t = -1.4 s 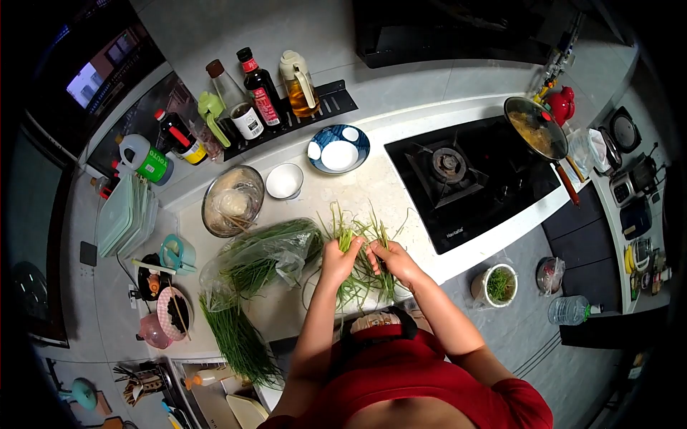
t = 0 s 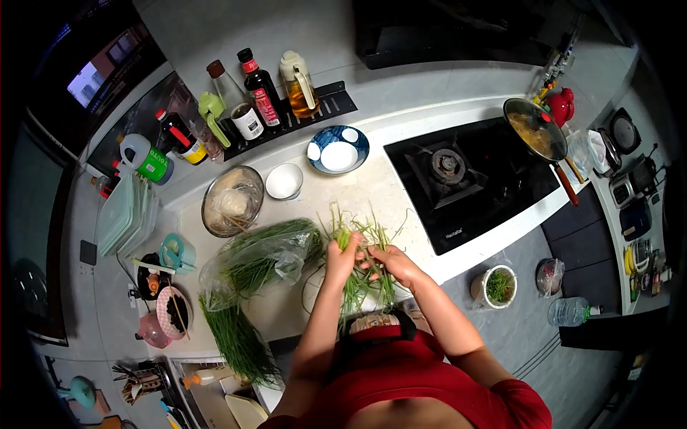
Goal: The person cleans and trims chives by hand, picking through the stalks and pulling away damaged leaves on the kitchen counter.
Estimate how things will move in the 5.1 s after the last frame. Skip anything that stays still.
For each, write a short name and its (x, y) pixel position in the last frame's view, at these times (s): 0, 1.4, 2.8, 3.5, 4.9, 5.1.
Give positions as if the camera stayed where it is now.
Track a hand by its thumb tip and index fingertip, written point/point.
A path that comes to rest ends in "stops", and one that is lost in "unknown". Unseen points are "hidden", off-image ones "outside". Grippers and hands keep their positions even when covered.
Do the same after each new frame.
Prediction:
bunch of green chives: (347, 260) (346, 255) (337, 251) (337, 254) (342, 254) (338, 249)
left hand: (356, 233)/(360, 241) (371, 241)/(369, 238) (351, 230)/(347, 232) (355, 232)/(353, 233) (348, 228)/(354, 229) (344, 223)/(346, 225)
right hand: (371, 248)/(361, 258) (372, 245)/(360, 246) (373, 238)/(370, 242) (369, 240)/(366, 248) (372, 239)/(367, 246) (376, 240)/(376, 238)

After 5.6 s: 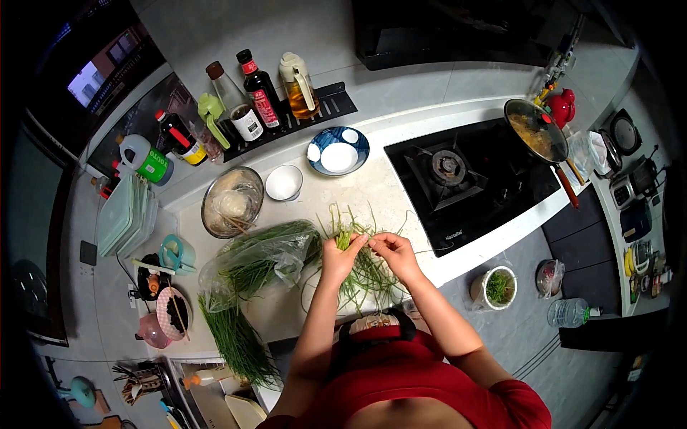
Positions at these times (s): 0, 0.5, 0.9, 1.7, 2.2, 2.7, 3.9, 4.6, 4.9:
bunch of green chives: (343, 255) (333, 251) (338, 257) (332, 254) (343, 260) (335, 258) (370, 250) (372, 244) (371, 242)
left hand: (364, 236)/(361, 240) (341, 227)/(338, 230) (356, 235)/(354, 233) (336, 233)/(331, 233) (359, 231)/(360, 235) (344, 226)/(347, 228) (355, 253)/(354, 235) (359, 255)/(358, 248) (364, 257)/(363, 251)
right hand: (372, 244)/(370, 242) (374, 246)/(369, 250) (373, 246)/(365, 255) (377, 251)/(369, 259) (371, 247)/(363, 251) (373, 247)/(366, 250) (374, 237)/(358, 234) stops

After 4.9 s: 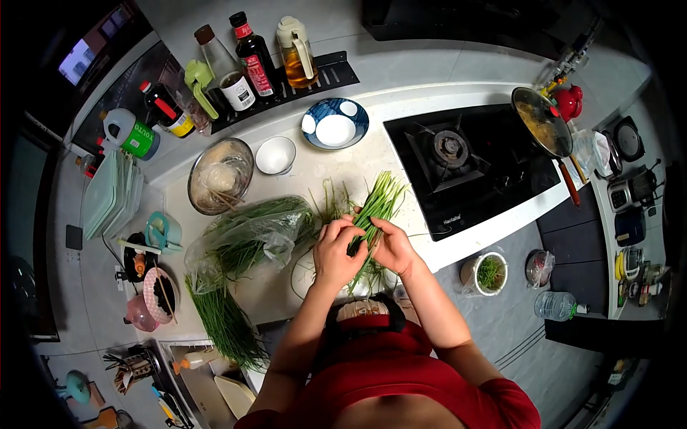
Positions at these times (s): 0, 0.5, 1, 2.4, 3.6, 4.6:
bunch of green chives: (370, 225) (372, 226) (376, 231) (387, 229) stops
left hand: (362, 242)/(361, 235) (363, 240)/(362, 238) (360, 238)/(358, 231) (324, 227)/(322, 231) (367, 256)/(366, 246) (361, 256)/(360, 254)
right hand: (374, 217)/(356, 211) (374, 217)/(358, 214) (367, 221)/(365, 227) (398, 208)/(388, 209) (387, 217)/(381, 222) (407, 210)/(401, 210)

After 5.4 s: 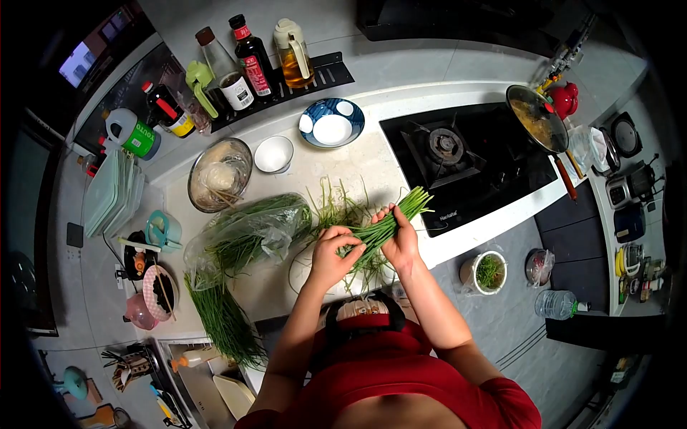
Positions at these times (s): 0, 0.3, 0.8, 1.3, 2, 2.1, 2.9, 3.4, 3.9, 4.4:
bunch of green chives: (383, 228) (384, 229) (382, 230) (384, 227) (384, 225) (382, 225) (389, 229) (386, 232) (390, 231) (390, 213)
left hand: (362, 250)/(358, 243) (363, 248)/(357, 241) (365, 248)/(366, 239) (354, 235)/(351, 230) (335, 223)/(332, 220) (331, 221)/(328, 218) (330, 218)/(328, 215) (332, 215)/(337, 215) (316, 216)/(316, 209) (360, 232)/(367, 252)
right hand: (397, 207)/(391, 207) (395, 207)/(389, 206) (388, 211)/(380, 211) (382, 212)/(377, 216) (370, 229)/(369, 213) (369, 232)/(368, 217) (379, 224)/(375, 221) (372, 229)/(372, 233) (383, 223)/(378, 224) (397, 197)/(393, 193)

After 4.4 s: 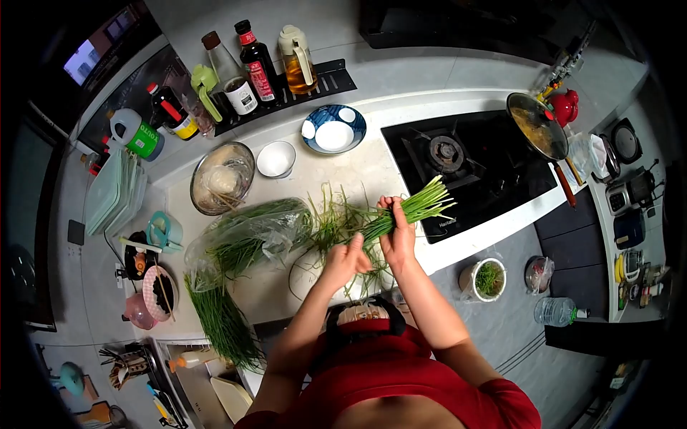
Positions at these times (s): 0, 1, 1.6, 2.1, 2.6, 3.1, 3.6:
bunch of green chives: (390, 219) (345, 219) (350, 224) (347, 221) (352, 222) (346, 218) (352, 214)
left hand: (359, 237)/(367, 257) (349, 214)/(351, 204) (323, 224)/(316, 213) (355, 227)/(346, 217) (326, 218)/(323, 218) (345, 222)/(334, 214) (342, 225)/(337, 218)
right hand: (397, 203)/(393, 200) (354, 255)/(350, 248) (370, 228)/(358, 237) (356, 243)/(353, 240) (358, 235)/(355, 238) (361, 229)/(352, 233) (360, 228)/(358, 228)

